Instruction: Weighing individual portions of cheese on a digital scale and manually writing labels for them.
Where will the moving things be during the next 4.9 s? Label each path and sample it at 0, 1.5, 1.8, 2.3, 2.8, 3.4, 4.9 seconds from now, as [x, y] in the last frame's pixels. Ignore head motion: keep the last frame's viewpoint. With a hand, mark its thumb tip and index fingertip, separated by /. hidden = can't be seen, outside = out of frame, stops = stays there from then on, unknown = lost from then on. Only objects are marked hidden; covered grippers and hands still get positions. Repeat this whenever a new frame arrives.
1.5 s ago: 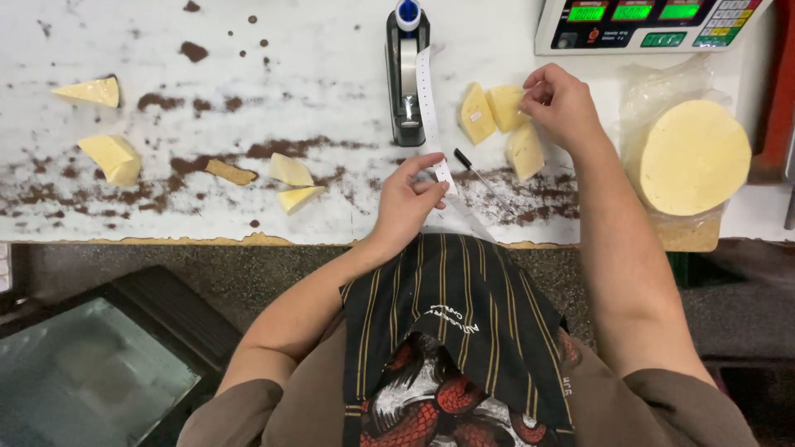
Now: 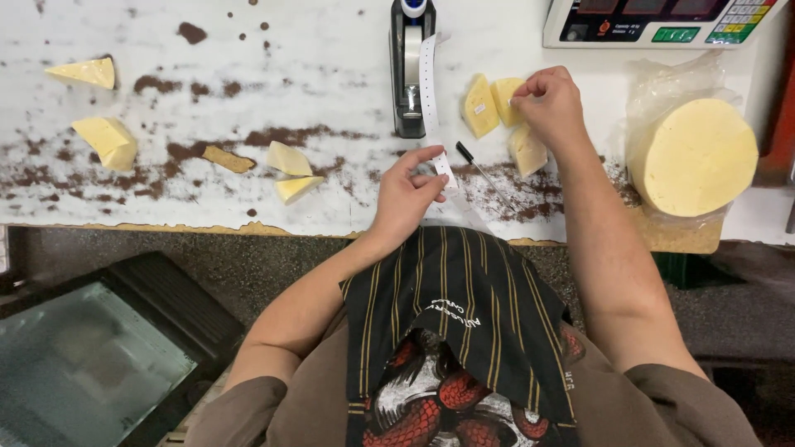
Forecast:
labelled cheese wedge: [479, 107] [479, 107] [479, 107] [479, 107] [479, 107] [479, 107] [475, 131]
labelled cheese wedge: [507, 99] [507, 99] [507, 99] [507, 99] [507, 99] [507, 99] [553, 156]
labelled cheese wedge: [528, 150] [528, 150] [528, 150] [528, 150] [528, 150] [537, 124] [573, 162]
white label strip: [441, 164] [439, 162] [443, 167] [474, 141] stops
left hand: [445, 176]/[443, 148] [444, 181]/[439, 146] [447, 188]/[443, 151] [431, 187]/[436, 157] [395, 185]/[401, 171] [395, 184]/[402, 175] [442, 134]/[454, 115]
right hand: [519, 102]/[516, 102] [458, 194]/[454, 186] [463, 201]/[461, 204] [542, 154]/[548, 139] [540, 150]/[549, 133] [522, 136]/[555, 99] [546, 166]/[596, 129]

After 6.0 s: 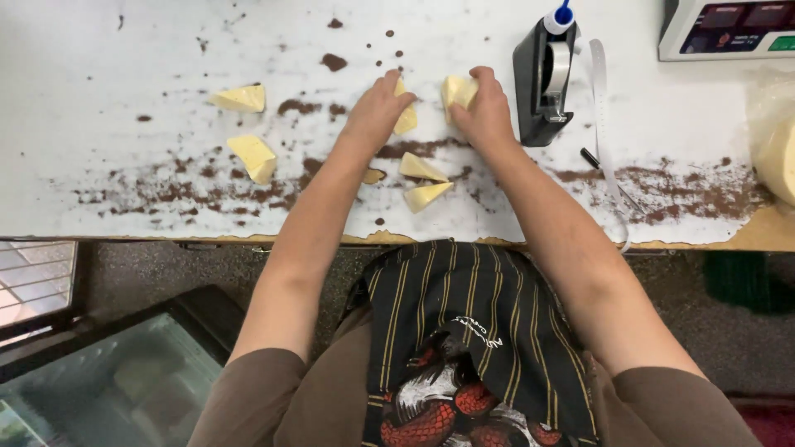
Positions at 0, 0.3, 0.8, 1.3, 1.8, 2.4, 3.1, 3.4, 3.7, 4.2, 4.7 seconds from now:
labelled cheese wedge: [405, 109] [412, 111] [427, 73] [422, 60] stops
labelled cheese wedge: [452, 97] [449, 92] [447, 65] [452, 60] stops
labelled cheese wedge: [465, 93] [473, 92] [470, 57] [417, 115] stops
pale cheese wedge: [421, 168] [421, 168] [421, 168] [421, 168] [449, 163] [547, 188] [731, 132] outside outside hidden hidden
small cheese wedge: [426, 195] [426, 195] [426, 195] [426, 195] [425, 192] [458, 203] [568, 211] [551, 233] [539, 243] [610, 205] [666, 148]
left hand: [393, 114]/[409, 95] [419, 136]/[420, 76] [429, 96]/[439, 34] [385, 150]/[392, 135] [432, 217]/[413, 159] [448, 206]/[451, 182] [540, 200]/[542, 183] [521, 221]/[529, 216] [506, 231]/[512, 225] [564, 188]/[553, 180] [548, 184]/[541, 176]
right hand: [454, 106]/[472, 74] [456, 108]/[474, 76] [454, 70]/[475, 38] [415, 110]/[444, 95] [446, 179]/[468, 134] [575, 190]/[540, 178] [731, 142]/[749, 119] outside outside [616, 237]/[596, 178] [641, 173]/[661, 133]

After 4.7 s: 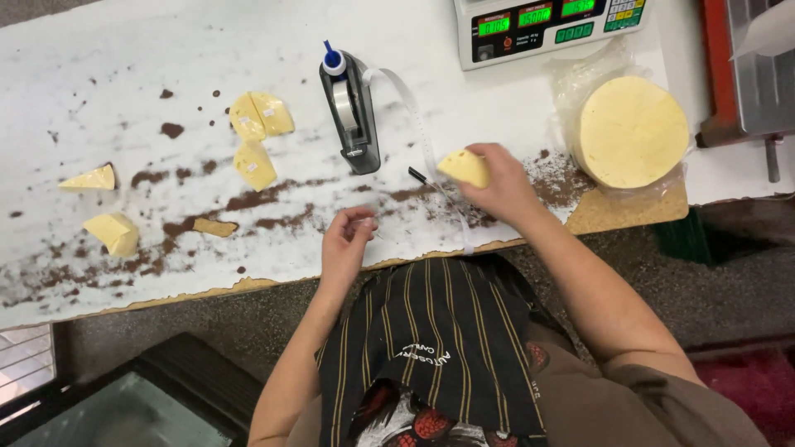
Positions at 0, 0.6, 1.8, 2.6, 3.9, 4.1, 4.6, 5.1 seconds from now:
pale cheese wedge: hidden outside hidden hidden hidden hidden [457, 130] [456, 143]
small cheese wedge: [463, 168] [522, 105] [513, 121] stops
white label strip: [427, 151] [427, 151] [438, 198] [420, 178] [414, 187] [412, 187] [411, 184] [418, 185]
pen with black cap: [439, 191] [439, 191] hidden hidden outside outside [487, 130] [481, 170]
left hand: [368, 220]/[367, 211] [322, 222]/[323, 220] [434, 192]/[440, 182] [417, 167]/[401, 167] [414, 188]/[419, 183] [413, 189]/[416, 183] [409, 185]/[414, 176] [418, 186]/[418, 173]
right hand: [459, 190]/[466, 152] [511, 120]/[540, 92] [443, 232]/[447, 220] [496, 267]/[487, 262] outside outside [453, 144]/[473, 134] [484, 164]/[468, 152]

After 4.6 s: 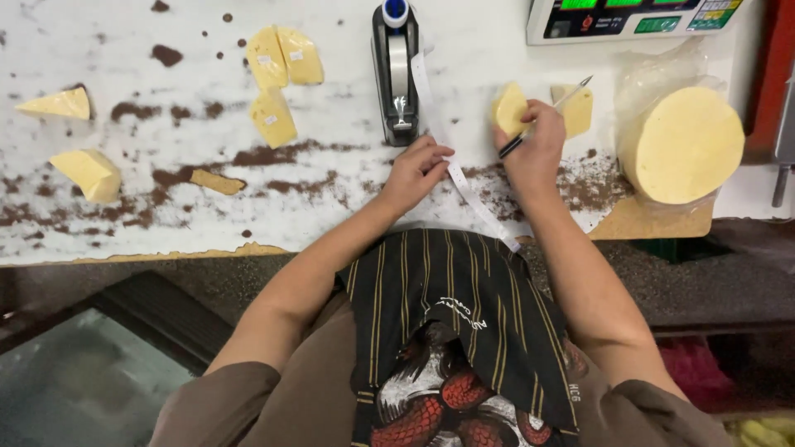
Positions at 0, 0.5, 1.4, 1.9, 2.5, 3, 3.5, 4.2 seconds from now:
white label strip: [448, 161] [456, 162] [461, 165] [462, 172] stops
pen with black cap: [544, 117] [537, 162] [517, 182] [508, 193] [504, 194] [507, 191] stops
left hand: [445, 161]/[452, 153] [454, 164]/[457, 150] [459, 172]/[455, 164] [459, 173]/[452, 172] stops
right hand: [499, 124]/[529, 118] [543, 158]/[522, 138] [471, 180]/[473, 177] [468, 183]/[470, 183] [467, 183]/[470, 183] [468, 181]/[470, 180] stops

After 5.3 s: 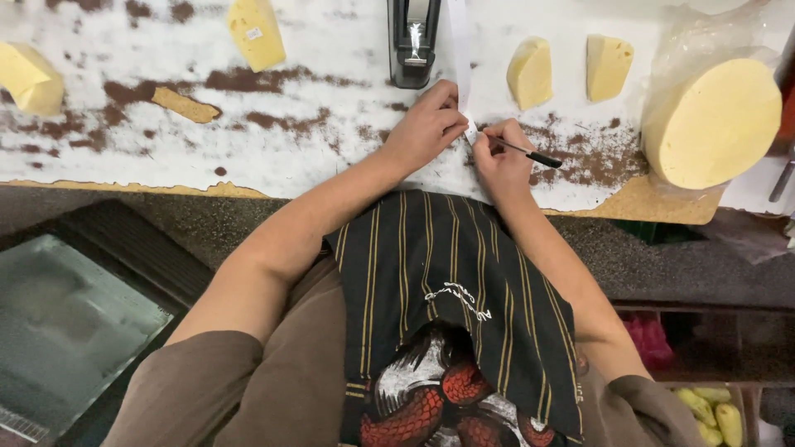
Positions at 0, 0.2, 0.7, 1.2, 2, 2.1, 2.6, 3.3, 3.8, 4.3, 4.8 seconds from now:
pale cheese wedge: [529, 73] [529, 73] [529, 73] [529, 73] [529, 73] [529, 73] [513, 43] [512, 57] stops
pen with black cap: [519, 149] [525, 151] [569, 109] [605, 79] outside outside [515, 66] [536, 149] [508, 151] stops
right hand: [483, 132]/[486, 140] [489, 134]/[491, 141] [566, 76]/[582, 56] [593, 63]/[632, 56] outside outside [497, 56]/[532, 29] [492, 131]/[494, 122] [472, 132]/[476, 131] stops

